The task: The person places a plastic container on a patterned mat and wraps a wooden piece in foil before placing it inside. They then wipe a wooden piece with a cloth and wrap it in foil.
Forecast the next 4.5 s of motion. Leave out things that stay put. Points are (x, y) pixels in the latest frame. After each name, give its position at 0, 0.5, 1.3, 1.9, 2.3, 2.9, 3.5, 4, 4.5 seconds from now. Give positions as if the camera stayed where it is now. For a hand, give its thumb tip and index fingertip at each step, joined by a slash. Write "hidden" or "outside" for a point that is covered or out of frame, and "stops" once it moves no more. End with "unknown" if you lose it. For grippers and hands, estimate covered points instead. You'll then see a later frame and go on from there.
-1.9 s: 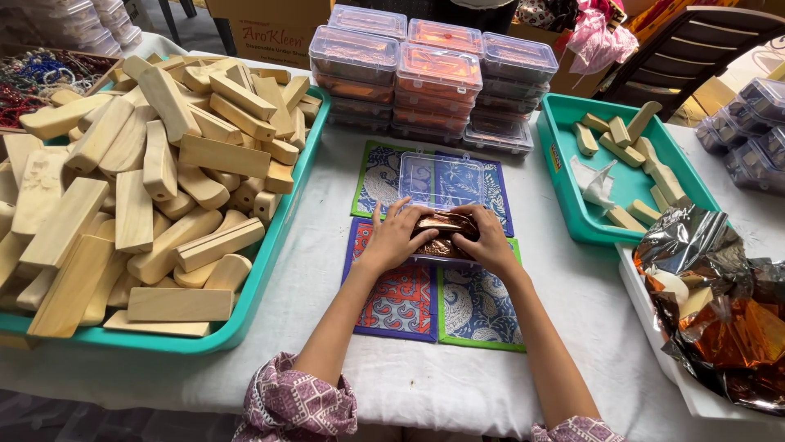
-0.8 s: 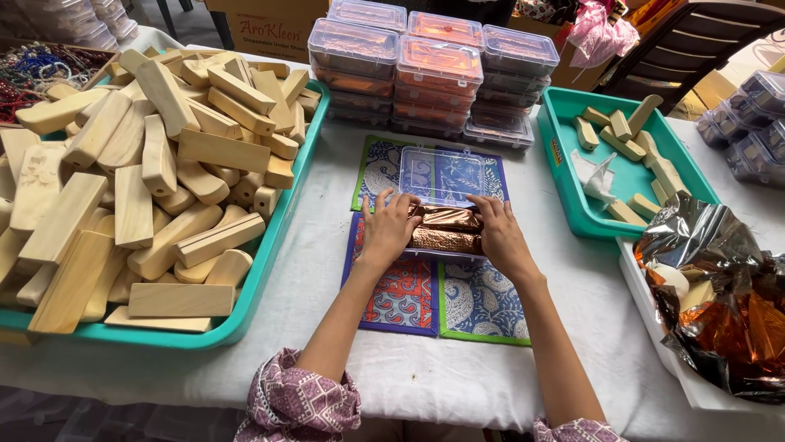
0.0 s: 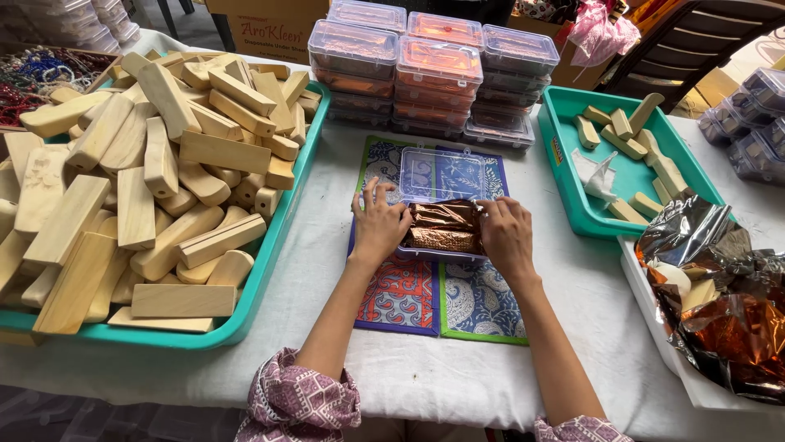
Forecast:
left hand: (407, 211)/(400, 212) (408, 214)/(402, 208) (427, 220)/(423, 202) (430, 222)/(424, 201) (431, 222)/(426, 203) (430, 212)/(418, 196) (411, 198)/(409, 191) (390, 182)/(395, 189) (416, 216)/(397, 188)
right hand: (487, 220)/(481, 203) (484, 227)/(476, 206) (469, 224)/(458, 205) (466, 213)/(464, 208) (458, 206)/(469, 221) (467, 228)/(465, 227) (492, 207)/(499, 192) (521, 197)/(496, 200) (480, 220)/(483, 203)

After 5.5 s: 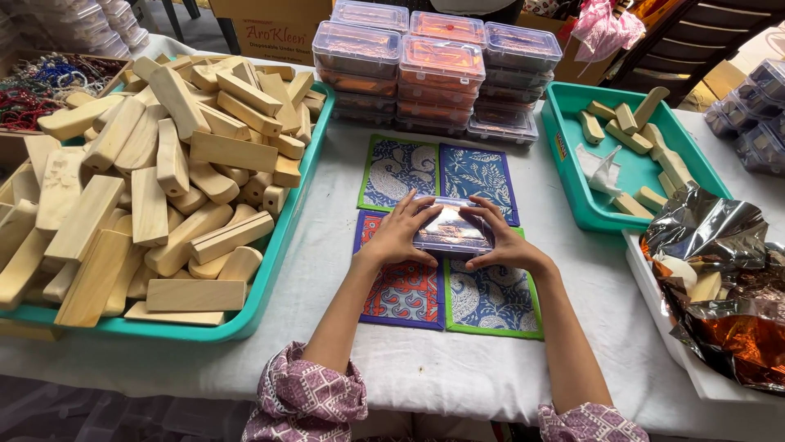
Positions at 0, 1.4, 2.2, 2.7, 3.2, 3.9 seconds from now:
clear plastic container with hinged lid: (453, 227) (457, 196) (492, 165) (508, 116) (504, 112) (503, 108)
left hand: (433, 274)/(440, 206) (442, 233)/(426, 173) (444, 225)/(416, 169) (437, 224)/(429, 188) (435, 222)/(428, 191) (436, 221)/(428, 195)
right hand: (468, 274)/(461, 211) (508, 208)/(506, 176) (509, 178)/(502, 185) (525, 120)/(521, 131) (523, 124)/(521, 128) (516, 119)/(515, 127)

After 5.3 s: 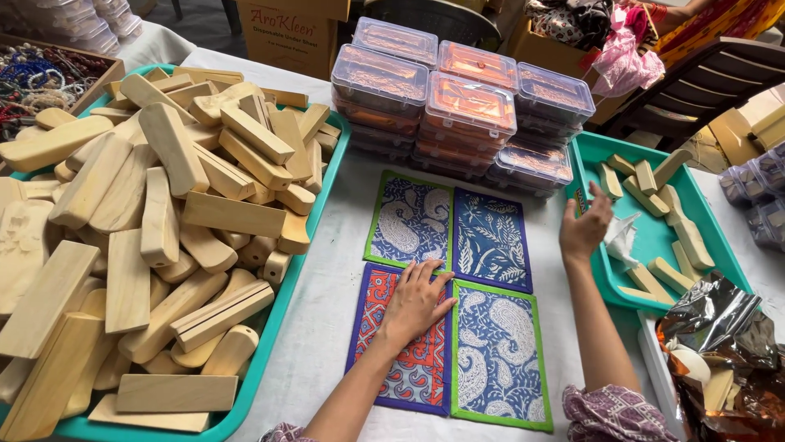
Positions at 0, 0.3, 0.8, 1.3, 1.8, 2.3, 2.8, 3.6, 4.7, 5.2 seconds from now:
white cloth: (622, 239) (613, 223) (635, 193) (448, 253) (450, 256) (448, 256) (447, 253) (450, 248) (436, 247) (422, 268)
pale wooden piece: (670, 276) (670, 276) (670, 276) (650, 267) (632, 258) (614, 249) (615, 223) (618, 172) hidden hidden
curved pale wooden piece: (693, 244) (693, 244) (693, 244) (693, 244) (693, 244) (693, 244) (693, 244) (624, 153) (518, 434) (518, 434)
left hand: (456, 301)/(451, 272) (456, 303)/(451, 273) (453, 303)/(447, 271) (452, 302)/(449, 265) (452, 301)/(447, 269) (451, 302)/(446, 271) (447, 297)/(445, 267) (442, 277)/(438, 262) (435, 261)/(418, 213) (415, 243)/(397, 214)
right hand: (569, 200)/(593, 182) (611, 226)/(623, 216) (605, 214)/(620, 206) (615, 224)/(625, 197) (624, 260)/(643, 248) (602, 259)/(619, 243) (694, 247)/(744, 243) (603, 191)/(636, 186) (497, 263)/(488, 244) (450, 266)/(457, 246)

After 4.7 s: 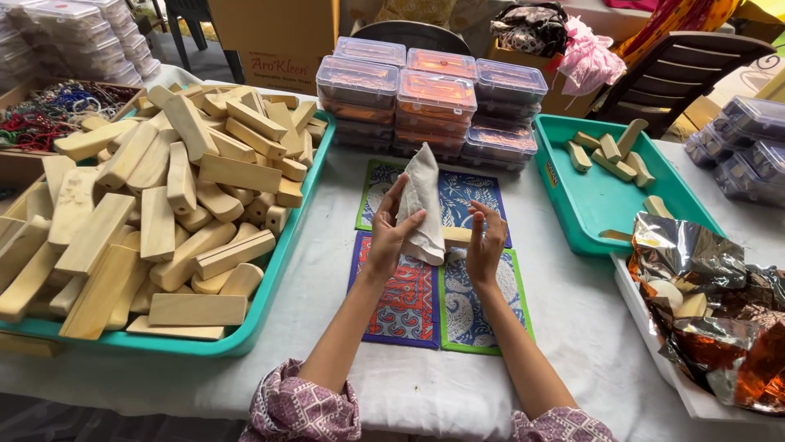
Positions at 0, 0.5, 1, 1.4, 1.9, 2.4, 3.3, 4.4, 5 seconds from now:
white cloth: (422, 206) (415, 232) (491, 194) (471, 201) (457, 205) (473, 197) (477, 203) (499, 199) (462, 201)
pale wooden piece: hidden hidden (473, 233) (470, 233) (441, 197) (458, 210) (479, 234) (486, 237) (471, 229)
left hand: (420, 212)/(402, 175) (405, 209)/(387, 185) (423, 210)/(409, 192) (460, 261)/(454, 209) (448, 236)/(419, 182) (453, 224)/(448, 219) (474, 265)/(476, 228) (473, 260)/(468, 244) (469, 264)/(466, 241)
right hand: (475, 212)/(469, 204) (437, 223)/(440, 203) (493, 205)/(499, 194) (485, 210)/(472, 207) (466, 215)/(456, 209) (482, 207)/(473, 205) (500, 210)/(482, 208) (514, 204)/(493, 202) (485, 209)/(460, 206)

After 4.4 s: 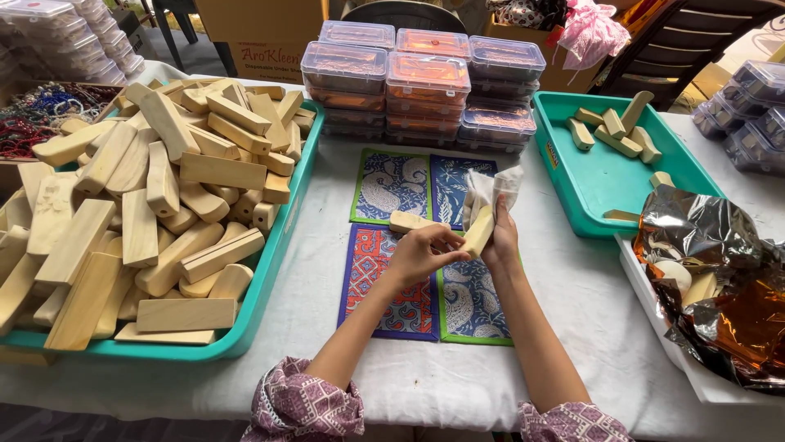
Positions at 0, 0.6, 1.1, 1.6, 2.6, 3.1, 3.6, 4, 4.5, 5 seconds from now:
white cloth: (492, 190) (454, 195) (443, 202) (473, 192) (472, 190) (476, 194) (434, 205) (457, 191) (456, 199) (441, 213)
pale wooden piece: (477, 232) (462, 224) (426, 212) (457, 218) (441, 209) (465, 226) hidden hidden hidden hidden
curved pale wooden piece: (415, 223) (415, 223) (415, 223) (415, 223) (415, 223) (415, 223) (423, 228) (427, 231) (428, 219) (428, 200)
left hand: (465, 256)/(460, 239) (462, 260)/(458, 236) (422, 226)/(414, 185) (442, 226)/(434, 216) (436, 220)/(421, 202) (453, 233)/(441, 226) (441, 233)/(412, 183) (424, 242)/(415, 210) (434, 215)/(422, 207) (449, 244)/(437, 198)
right hand: (507, 196)/(486, 194) (478, 202)/(452, 200) (445, 211)/(437, 212) (486, 197)/(479, 191) (503, 197)/(479, 189) (496, 194)/(479, 190) (447, 207)/(437, 202) (464, 208)/(468, 195) (476, 199)/(458, 197) (457, 205)/(441, 200)

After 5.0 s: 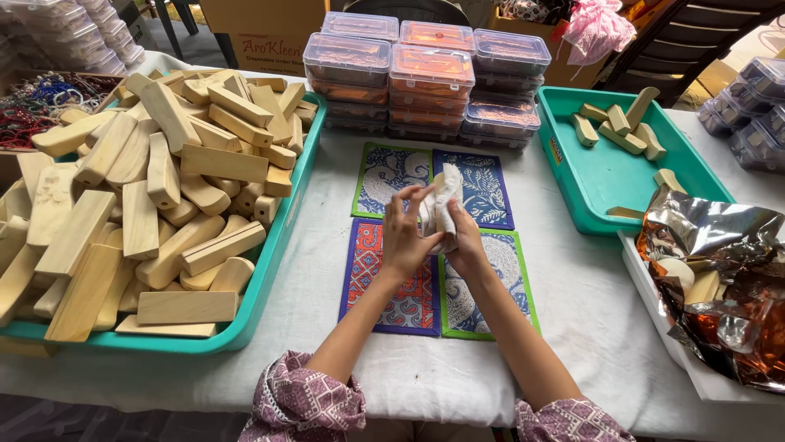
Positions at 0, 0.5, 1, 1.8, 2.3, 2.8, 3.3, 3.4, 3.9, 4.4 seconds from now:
white cloth: (442, 206) (457, 204) (486, 190) (474, 189) (458, 198) (450, 200) (476, 191) (473, 191) (442, 206) (479, 189)
curved pale wooden piece: (429, 190) (431, 212) (472, 224) (448, 211) (458, 219) (431, 210) (474, 231) (469, 227) (421, 196) (434, 213)
left hand: (450, 237)/(438, 191) (436, 228)/(421, 190) (464, 244)/(453, 224) (434, 212)/(421, 191) (454, 244)/(446, 196) (432, 227)/(429, 188) (464, 258)/(466, 231) (461, 257)/(464, 223) (438, 224)/(413, 172) (414, 194)/(412, 189)
right hand: (459, 199)/(442, 194) (457, 202)/(449, 204) (499, 192)/(487, 189) (477, 195)/(470, 193) (472, 193)/(472, 191) (458, 198)/(449, 197) (495, 188)/(480, 185) (489, 190)/(474, 189) (454, 198)/(441, 199) (480, 193)/(471, 196)

